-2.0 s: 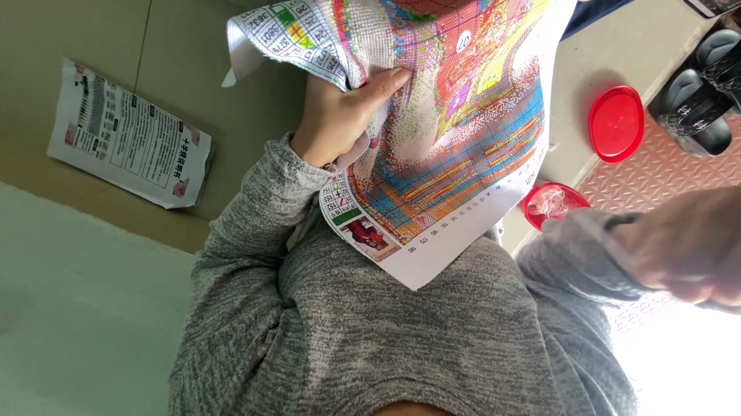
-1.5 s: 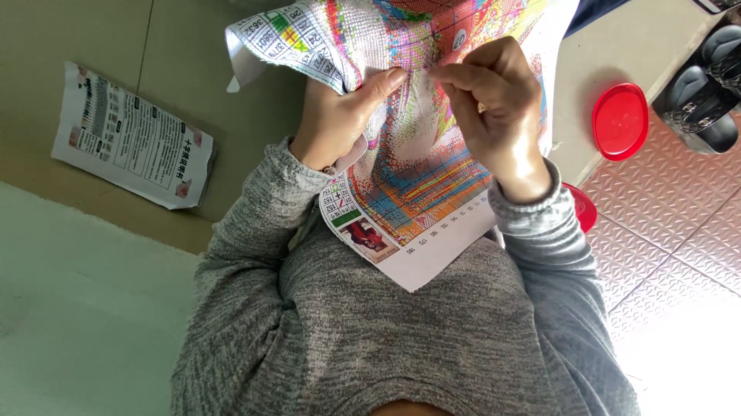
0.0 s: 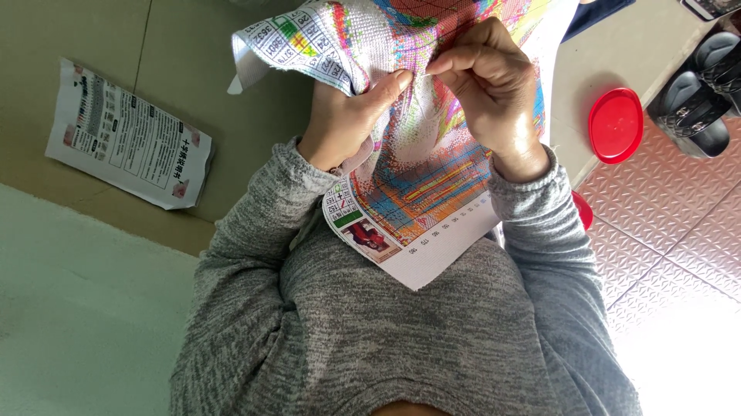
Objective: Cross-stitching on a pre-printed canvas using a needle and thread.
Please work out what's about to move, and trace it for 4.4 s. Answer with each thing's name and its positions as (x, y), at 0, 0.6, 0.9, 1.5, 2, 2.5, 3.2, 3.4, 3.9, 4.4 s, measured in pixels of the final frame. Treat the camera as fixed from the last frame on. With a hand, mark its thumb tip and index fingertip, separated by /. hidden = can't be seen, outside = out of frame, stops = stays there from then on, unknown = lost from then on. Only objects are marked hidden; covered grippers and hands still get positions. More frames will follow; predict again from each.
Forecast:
needle with pale thread: (421, 75) (446, 79) (714, 44) (420, 75) (419, 75) (422, 74) (422, 76) (424, 77) (426, 75) (403, 96)
right hand: (433, 68)/(431, 68) (458, 74)/(454, 84) outside (445, 78)/(433, 72) (438, 81)/(437, 77) (440, 70)/(432, 71) (447, 72)/(433, 71) (442, 67)/(434, 70) (432, 70)/(434, 67) (425, 82)/(424, 91)

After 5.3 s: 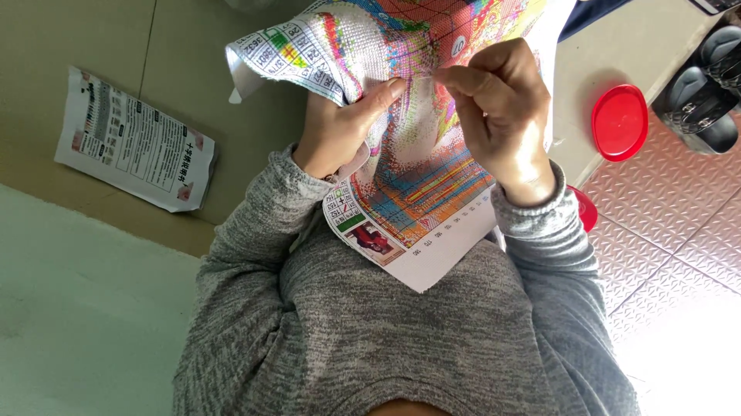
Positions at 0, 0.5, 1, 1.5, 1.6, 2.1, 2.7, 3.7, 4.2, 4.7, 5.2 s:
needle with pale thread: (427, 75) (419, 78) (419, 78) (421, 77) (421, 77) (422, 81) (402, 92) hidden hidden (416, 78) (413, 80)
left hand: (397, 98)/(388, 85) (400, 97)/(383, 76) (393, 114)/(385, 83) (397, 107)/(382, 76) (401, 105)/(385, 75) (406, 106)/(393, 80) (393, 96)/(386, 76) (387, 90)/(373, 82) (389, 95)/(381, 80) (394, 95)/(385, 83) (393, 96)/(378, 78)
right hand: (450, 76)/(439, 75) (443, 84)/(432, 76) (436, 81)/(434, 78) (438, 63)/(434, 68) (440, 63)/(431, 69) (442, 62)/(428, 74) (407, 91)/(405, 87) (651, 334)/(654, 329) (636, 52)/(597, 45) (436, 82)/(428, 77) (434, 87)/(431, 84)

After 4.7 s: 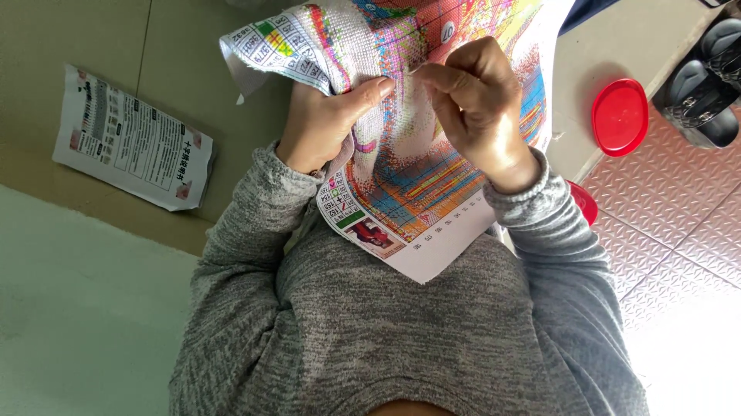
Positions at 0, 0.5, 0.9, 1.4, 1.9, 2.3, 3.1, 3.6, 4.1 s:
right hand: (429, 76)/(420, 71) (426, 81)/(423, 78) (426, 70)/(422, 71) (420, 67)/(418, 71) (418, 72)/(418, 71) (417, 75)/(421, 74) (424, 70)/(420, 71) (422, 71)/(419, 73) (411, 78)/(413, 74)

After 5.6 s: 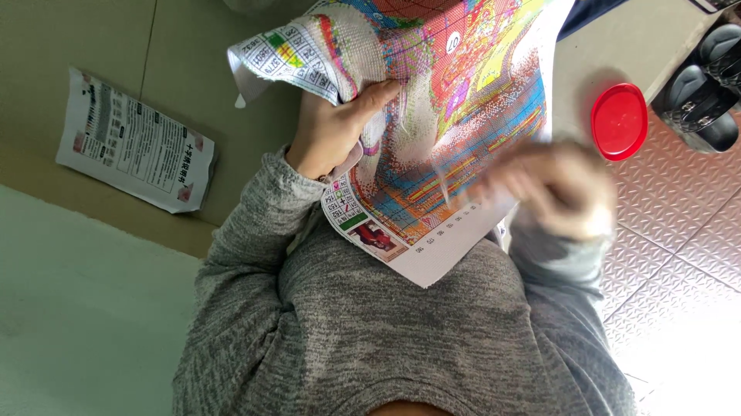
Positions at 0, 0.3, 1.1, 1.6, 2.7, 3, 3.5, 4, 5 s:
needle with pale thread: (454, 201) (428, 80) (409, 82) (409, 83) (406, 87) stops
left hand: (393, 95)/(382, 80) (389, 94)/(388, 85) (391, 94)/(379, 89) (347, 97)/(375, 69) (372, 103)/(391, 74) (371, 107)/(391, 75) (382, 98)/(388, 79) (381, 101)/(388, 82) (388, 91)/(388, 78)
right hand: (503, 176)/(502, 180) (440, 80)/(433, 81) (434, 93)/(420, 82) (419, 87)/(423, 84) (409, 97)/(415, 90) stops

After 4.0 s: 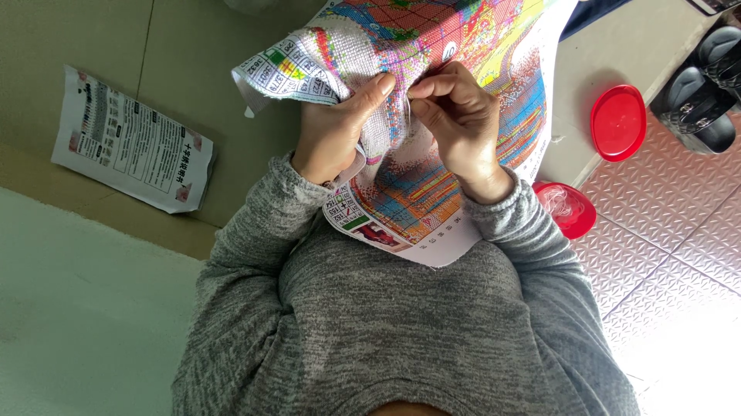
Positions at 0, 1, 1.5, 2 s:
left hand: (382, 102)/(389, 84) (388, 93)/(388, 80) (385, 107)/(397, 86) (397, 106)/(383, 92)
right hand: (411, 102)/(412, 96) (411, 97)/(416, 94) (411, 98)/(418, 94) (417, 90)/(431, 73)

